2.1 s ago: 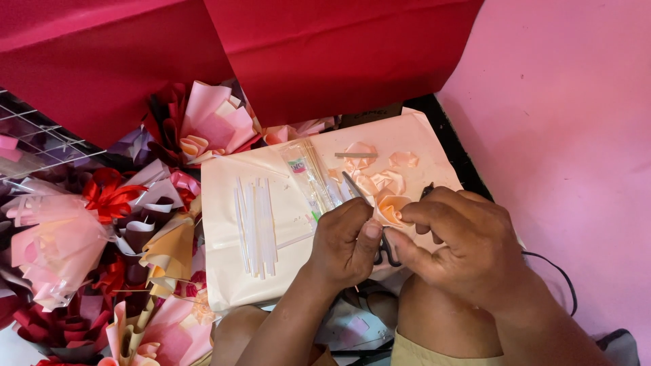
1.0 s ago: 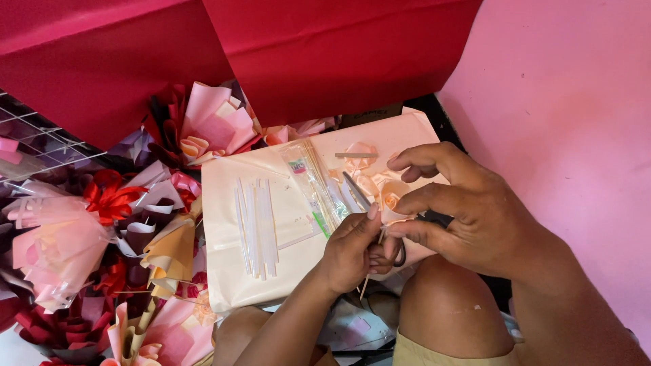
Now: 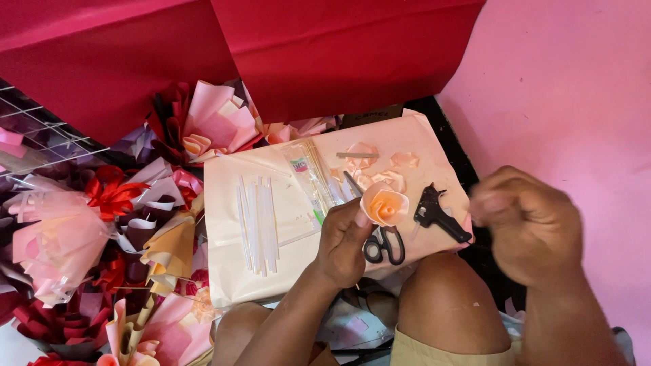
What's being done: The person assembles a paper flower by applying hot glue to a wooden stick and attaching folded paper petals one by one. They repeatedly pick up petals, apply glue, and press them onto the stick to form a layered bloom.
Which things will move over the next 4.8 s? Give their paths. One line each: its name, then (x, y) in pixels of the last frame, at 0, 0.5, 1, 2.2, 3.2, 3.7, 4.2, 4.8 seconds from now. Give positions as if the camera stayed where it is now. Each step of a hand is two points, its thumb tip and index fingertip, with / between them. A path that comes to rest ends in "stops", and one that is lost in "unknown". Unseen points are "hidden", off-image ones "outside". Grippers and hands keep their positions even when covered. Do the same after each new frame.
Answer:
peach rose on a wooden stick: (384, 206) (366, 171) (364, 163) (381, 178) (317, 154) (334, 161) (342, 165) (353, 166)
black hot glue gun: (437, 213) (434, 209) (475, 196) (436, 210) (424, 204) (434, 209) stops
left hand: (365, 213)/(381, 236) (354, 190)/(385, 208) (360, 187)/(379, 199) (378, 192)/(393, 213) (313, 172)/(334, 181) (333, 186)/(348, 187) (364, 196)/(360, 189) (362, 191)/(365, 192)
right hand: (484, 197)/(478, 208) (440, 224)/(462, 197) (457, 221)/(457, 213) (430, 239)/(436, 192) (417, 205)/(424, 179) (394, 189)/(398, 183) (382, 204)/(375, 171) (381, 178)/(383, 172)

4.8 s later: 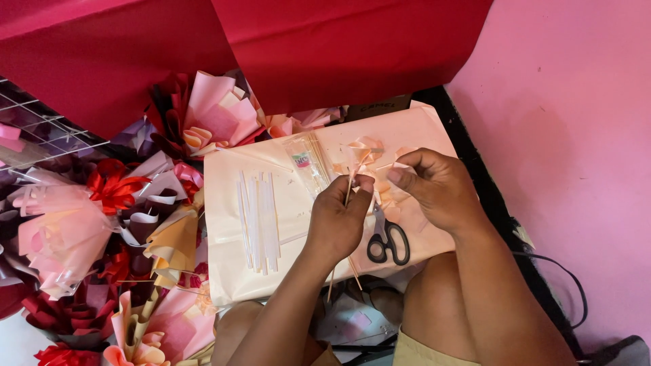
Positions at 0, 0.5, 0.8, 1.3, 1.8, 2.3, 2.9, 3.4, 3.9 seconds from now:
peach rose on a wooden stick: (359, 160) (368, 162) (370, 164) (369, 166) (372, 166) (370, 157) (314, 177) (351, 169) (350, 159)
folded peach petal: (398, 169) (393, 162) (395, 166) (394, 169) (397, 173) (396, 171) (324, 203) (344, 196) (371, 184)
left hand: (368, 186)/(371, 186) (369, 184)/(383, 187) (366, 174)/(385, 189) (358, 175)/(381, 192) (355, 183)/(376, 198) (348, 184)/(361, 167) (301, 198)/(314, 185) (347, 198)/(358, 193) (340, 191)/(355, 189)
right hand: (388, 172)/(391, 166) (376, 168)/(386, 146) (374, 170)/(379, 152) (374, 177)/(386, 160) (382, 177)/(387, 159) (385, 170)/(385, 164) (386, 203)/(389, 164) (338, 207)/(351, 198) (363, 195)/(376, 187)

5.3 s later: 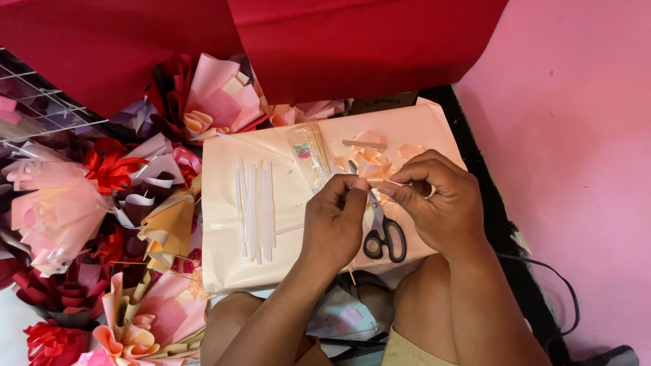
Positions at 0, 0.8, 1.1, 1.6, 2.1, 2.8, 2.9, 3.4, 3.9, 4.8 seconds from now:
peach rose on a wooden stick: (372, 169) (381, 177) (383, 177) (371, 157) (375, 170) (376, 176) (378, 175) (364, 163) (374, 158) (382, 168)
folded peach petal: (387, 185) (397, 184) (401, 183) (398, 180) (367, 186) (365, 182) (366, 182) (353, 182) (376, 177) (395, 177)
left hand: (359, 183)/(370, 193) (374, 193)/(382, 201) (380, 192)/(389, 203) (359, 180)/(373, 185) (349, 188)/(370, 202) (364, 187)/(364, 223) (360, 188)/(364, 221) (360, 184)/(366, 199) (359, 179)/(370, 174) (367, 184)/(371, 169)
right hand: (380, 184)/(392, 180) (387, 188)/(399, 180) (389, 184)/(396, 179) (380, 224)/(420, 160) (369, 199)/(381, 195) (374, 199)/(385, 192) (375, 198)/(385, 193) (371, 209)/(398, 177) (384, 177)/(394, 172) (392, 180)/(407, 172)

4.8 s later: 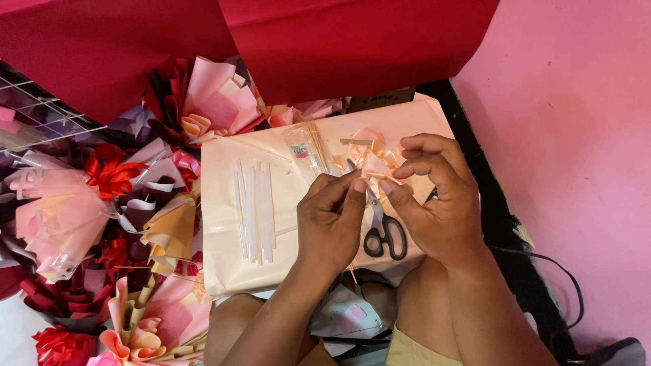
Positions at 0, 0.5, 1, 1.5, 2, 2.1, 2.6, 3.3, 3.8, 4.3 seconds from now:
peach rose on a wooden stick: (374, 168) (378, 172) (378, 165) (378, 165) (369, 170) (376, 171) (376, 172) (359, 168) (371, 173) (362, 167)
folded peach petal: (388, 176) (390, 179) (395, 182) (376, 179) (360, 179) (364, 176) (363, 172) (346, 182) (359, 176) (354, 178)
left hand: (360, 183)/(365, 168) (365, 186)/(372, 175) (361, 184)/(368, 177) (357, 192)/(371, 188) (346, 178)/(365, 206) (353, 181)/(368, 209) (351, 184)/(372, 211) (336, 185)/(359, 207) (352, 185)/(365, 209) (355, 184)/(378, 181)
right hand: (384, 179)/(399, 171) (381, 182)/(396, 175) (376, 203)/(414, 145) (371, 183)/(385, 177) (369, 190)/(374, 186) (374, 188)/(381, 187) (381, 190)/(386, 192) (360, 199)/(358, 197) (374, 189)/(380, 191) (376, 188)/(373, 185)

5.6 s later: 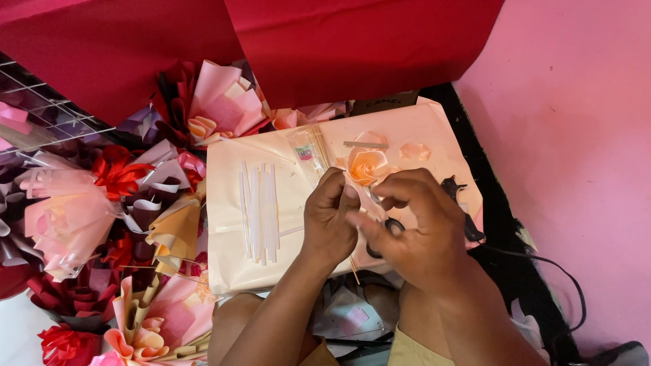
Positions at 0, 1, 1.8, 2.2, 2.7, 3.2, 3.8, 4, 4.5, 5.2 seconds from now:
peach rose on a wooden stick: (366, 168) (360, 168) (370, 170) (373, 172) (374, 171) (360, 176) (366, 178) (372, 177) (384, 184) (383, 184)
black hot glue gun: (461, 209) (461, 209) (461, 209) (461, 209) (461, 209) (461, 209) (442, 194) (472, 192) (461, 231) (461, 197)
folded peach petal: (362, 193) (356, 182) (363, 181) (365, 184) (365, 181) (349, 188) (353, 189) (360, 190) (370, 196) (369, 195)
left hand: (351, 186)/(364, 197) (339, 178)/(358, 207) (355, 183)/(366, 215) (357, 188)/(369, 207) (368, 188)/(374, 198) (355, 200)/(365, 175) (357, 202)/(367, 176) (362, 201)/(375, 179) (373, 209)/(384, 183) (375, 206)/(382, 185)
right hand: (353, 217)/(377, 189) (365, 191)/(372, 189) (375, 192)/(376, 190) (381, 189)/(379, 188) (384, 190)/(376, 190) (458, 192)/(467, 171) (448, 218)/(462, 182) (467, 216)/(478, 192) (458, 264)/(455, 205) (460, 218)/(458, 190)

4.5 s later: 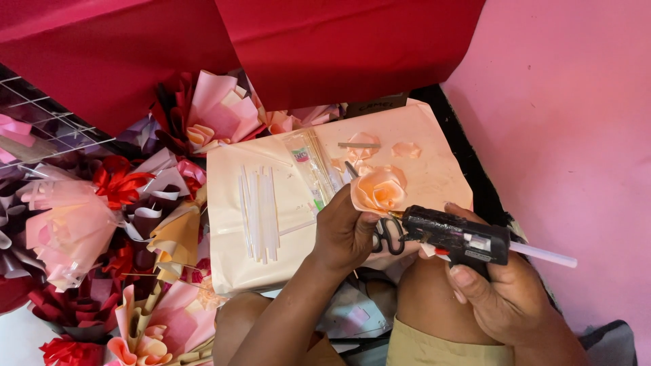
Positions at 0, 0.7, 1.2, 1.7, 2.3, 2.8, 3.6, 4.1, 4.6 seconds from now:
peach rose on a wooden stick: (379, 191) (379, 192) (402, 205) (411, 210) (409, 209) (413, 209) (413, 207) (404, 194) (397, 176)
black hot glue gun: (456, 237) (455, 202) (439, 205) stops
left hand: (370, 216)/(380, 191) (372, 214)/(378, 192) (391, 222)/(390, 214) (390, 222)/(391, 196) (391, 223)/(393, 203) (389, 227)/(404, 208) (385, 216)/(398, 235) (378, 207)/(380, 226) (373, 200)/(383, 198)
right hand: (456, 268)/(450, 210) (456, 222)/(453, 194) (427, 242)/(435, 206) (424, 233)/(426, 226) (416, 224)/(422, 221) (415, 222)/(428, 221) (419, 216)/(426, 217) (403, 241)/(431, 214) (454, 212)/(466, 195)

